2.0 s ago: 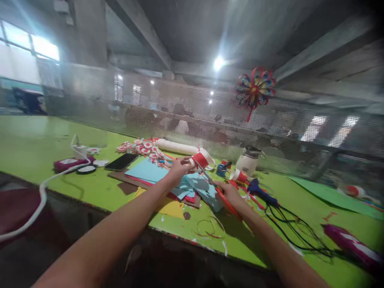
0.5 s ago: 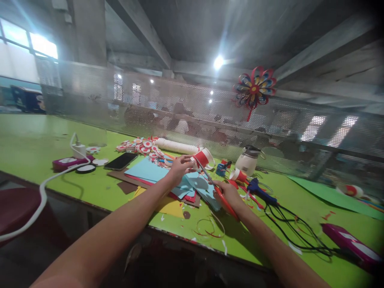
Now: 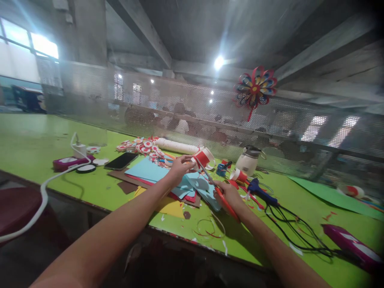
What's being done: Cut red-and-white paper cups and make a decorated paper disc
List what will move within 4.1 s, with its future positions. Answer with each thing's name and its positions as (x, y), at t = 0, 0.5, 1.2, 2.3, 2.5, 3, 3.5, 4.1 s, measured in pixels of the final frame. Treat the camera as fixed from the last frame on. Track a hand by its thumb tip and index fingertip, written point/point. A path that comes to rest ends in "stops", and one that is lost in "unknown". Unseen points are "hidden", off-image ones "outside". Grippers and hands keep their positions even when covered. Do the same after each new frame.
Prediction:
orange-handled scissors: (216, 189) (216, 188) (216, 188) (217, 189) (217, 190) (217, 190) (217, 190) (224, 187)
red-and-white paper cup: (203, 158) (202, 157) hidden (206, 181) stops
left hand: (197, 162)/(195, 158) (198, 163)/(194, 159) (198, 163)/(194, 160) (200, 167)/(192, 151) (200, 166)/(191, 151) (199, 167)/(191, 153) (200, 170)/(193, 152) (188, 159)/(189, 160)

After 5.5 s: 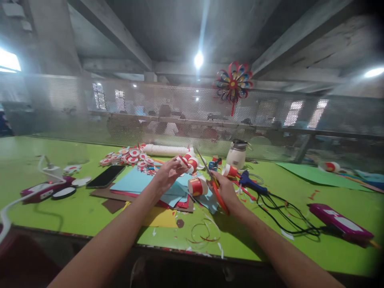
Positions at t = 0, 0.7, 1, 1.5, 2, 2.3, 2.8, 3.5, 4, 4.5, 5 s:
orange-handled scissors: (213, 181) (205, 184) (206, 185) (207, 185) stops
left hand: (181, 161)/(182, 159) (183, 163)/(188, 161) (184, 163)/(191, 161) (183, 163)/(189, 161) (183, 162)/(188, 160) (183, 162)/(188, 161) (183, 162)/(188, 161) (184, 163)/(187, 160) (186, 164)/(187, 159) (186, 163)/(186, 158) (188, 165)/(188, 158)
right hand: (210, 182)/(207, 173) (198, 189)/(204, 179) (198, 190)/(202, 177) (198, 190)/(202, 177) (199, 189)/(202, 176) (198, 190)/(202, 178) stops

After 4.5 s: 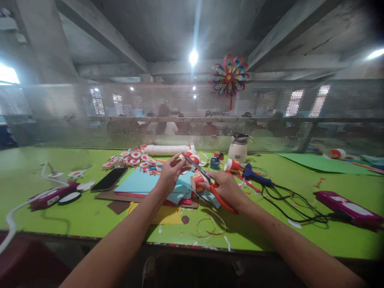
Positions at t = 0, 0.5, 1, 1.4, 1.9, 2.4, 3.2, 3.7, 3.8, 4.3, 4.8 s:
left hand: (187, 160)/(187, 155) (189, 162)/(189, 155) (186, 160)/(186, 154) (184, 160)/(179, 153) (184, 160)/(180, 152) (185, 160)/(185, 157) stops

